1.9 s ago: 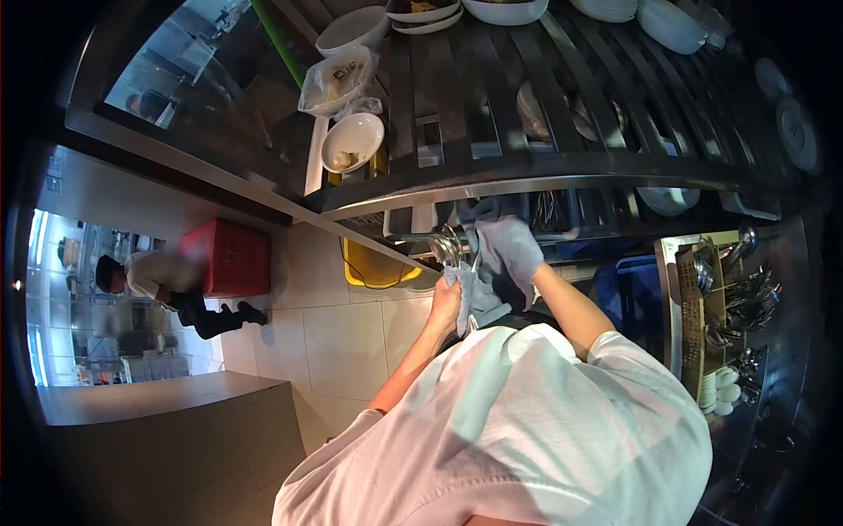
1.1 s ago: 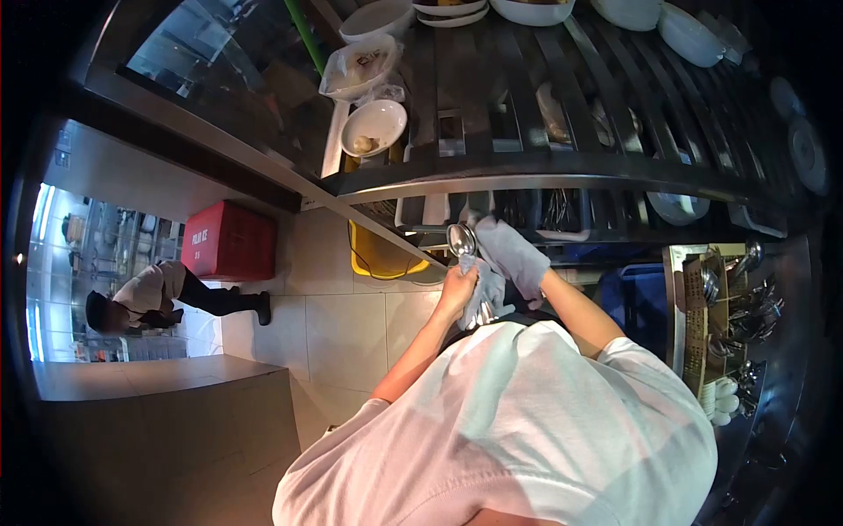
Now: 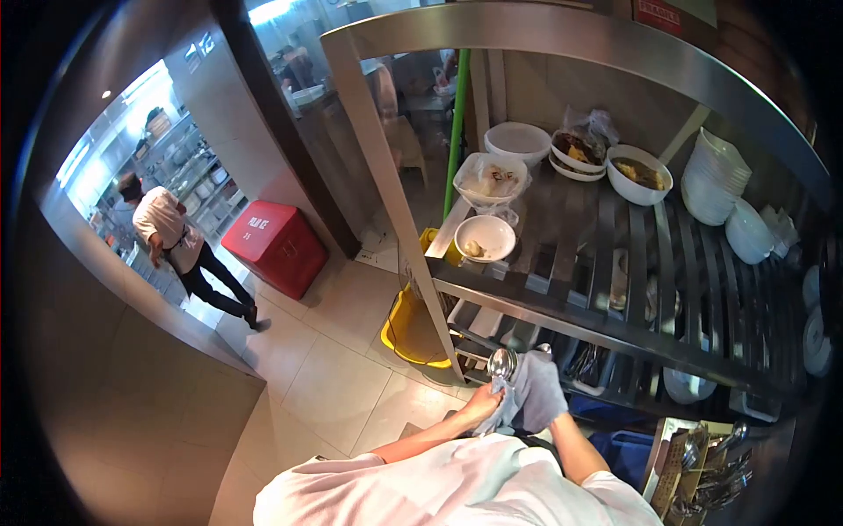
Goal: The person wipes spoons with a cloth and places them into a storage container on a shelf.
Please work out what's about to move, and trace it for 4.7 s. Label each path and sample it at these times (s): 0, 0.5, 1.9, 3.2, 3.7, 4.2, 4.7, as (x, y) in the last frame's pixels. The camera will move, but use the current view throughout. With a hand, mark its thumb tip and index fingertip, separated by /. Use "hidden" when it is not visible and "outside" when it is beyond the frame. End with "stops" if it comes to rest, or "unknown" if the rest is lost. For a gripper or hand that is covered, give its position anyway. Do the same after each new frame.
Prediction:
grey-blue cloth: (529, 392) (531, 387) (523, 394) (518, 381) (531, 378) (544, 378) (532, 390)
bunch of metal spoons: (501, 367) (497, 368) (503, 366) (496, 352) (502, 347) (513, 343) (501, 348)
left hand: (507, 386)/(510, 390) (505, 385)/(508, 391) (509, 389)/(508, 384) (498, 377)/(503, 376) (509, 375)/(513, 372) (515, 381)/(522, 367) (507, 372)/(509, 368)
right hand: (529, 355)/(527, 355) (534, 374)/(534, 371) (526, 363)/(527, 367) (513, 355)/(507, 351) (528, 353)/(529, 351) (550, 360)/(549, 361) (536, 390)/(541, 374)

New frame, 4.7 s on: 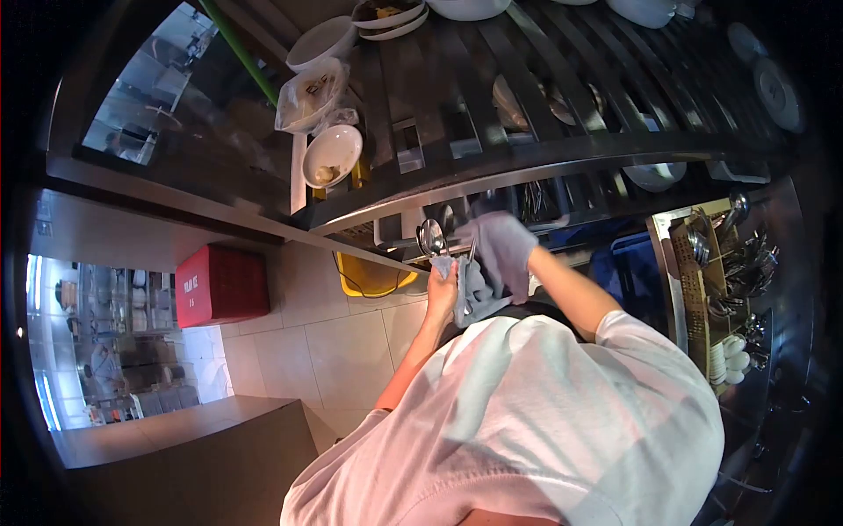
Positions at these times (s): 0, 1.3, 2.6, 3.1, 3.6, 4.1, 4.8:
grey-blue cloth: (493, 263) (493, 263) (475, 269) (485, 266) (483, 284) (474, 275) (481, 269)
bunch of metal spoons: (435, 242) (448, 251) (425, 246) (430, 258) (438, 258) (433, 249) (432, 257)
left hand: (456, 261)/(456, 255) (453, 264)/(465, 272) (458, 268)/(456, 263) (455, 277)/(456, 270) (456, 280)/(460, 271) (448, 268)/(456, 268) (458, 274)/(461, 270)
right hand: (496, 261)/(491, 242) (485, 256)/(482, 250) (451, 252)/(448, 245) (469, 232)/(473, 229) (471, 251)/(473, 251) (450, 252)/(453, 255) (460, 245)/(464, 240)

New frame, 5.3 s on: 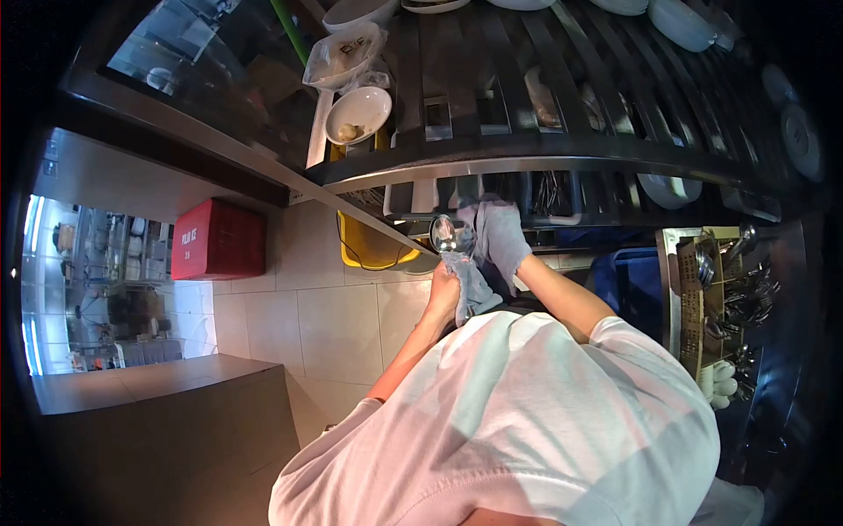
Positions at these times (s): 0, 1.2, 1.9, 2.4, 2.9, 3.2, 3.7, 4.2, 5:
grey-blue cloth: (490, 252) (507, 242) (487, 254) (495, 247) (498, 248) (509, 250) (496, 249) (507, 235) (497, 250)
bunch of metal spoons: (444, 239) (455, 224) (447, 230) (459, 219) (474, 214) (464, 238) (468, 228) (472, 218) (465, 214)
left hand: (467, 257)/(470, 258) (484, 247)/(485, 241) (466, 248)/(473, 243) (482, 243)/(488, 242) (490, 237)/(498, 241) (477, 249)/(485, 250) (479, 242)/(486, 241) (484, 242)/(477, 234) (479, 241)/(475, 225)
right hand: (474, 230)/(475, 227) (501, 219)/(503, 205) (484, 234)/(488, 235) (499, 226)/(503, 219) (503, 228)/(507, 230) (504, 254)/(498, 252) (495, 230)/(495, 230) (492, 224)/(496, 223) (495, 221)/(495, 219)

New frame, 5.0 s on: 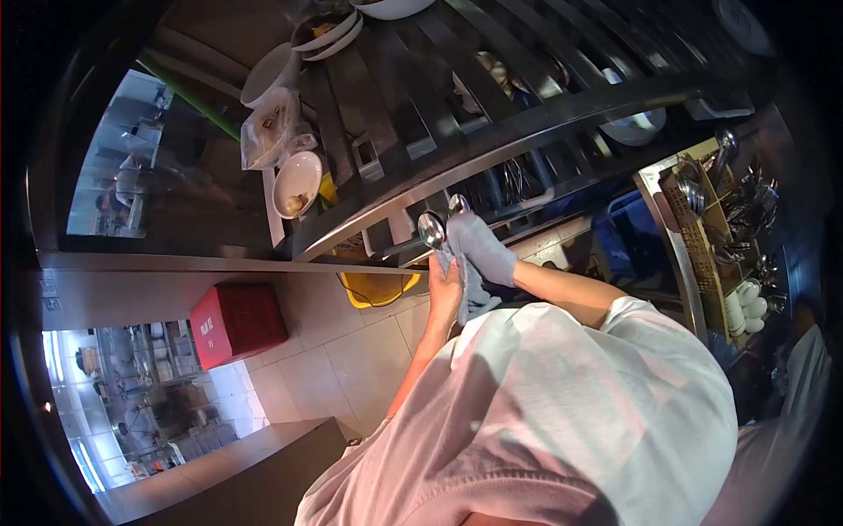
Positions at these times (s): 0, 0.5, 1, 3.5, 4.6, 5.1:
grey-blue cloth: (476, 259) (476, 253) (478, 247) (585, 242) (522, 311) (516, 286)
left hand: (455, 257)/(447, 242) (442, 264)/(447, 253) (457, 268)/(456, 255) (471, 179)/(464, 166) (463, 192)/(458, 174) (476, 264)/(476, 203)
right hand: (464, 232)/(463, 230) (464, 239)/(465, 231) (470, 225)/(467, 215) (573, 230)/(582, 227) (524, 317)/(534, 315) (523, 265)/(524, 256)

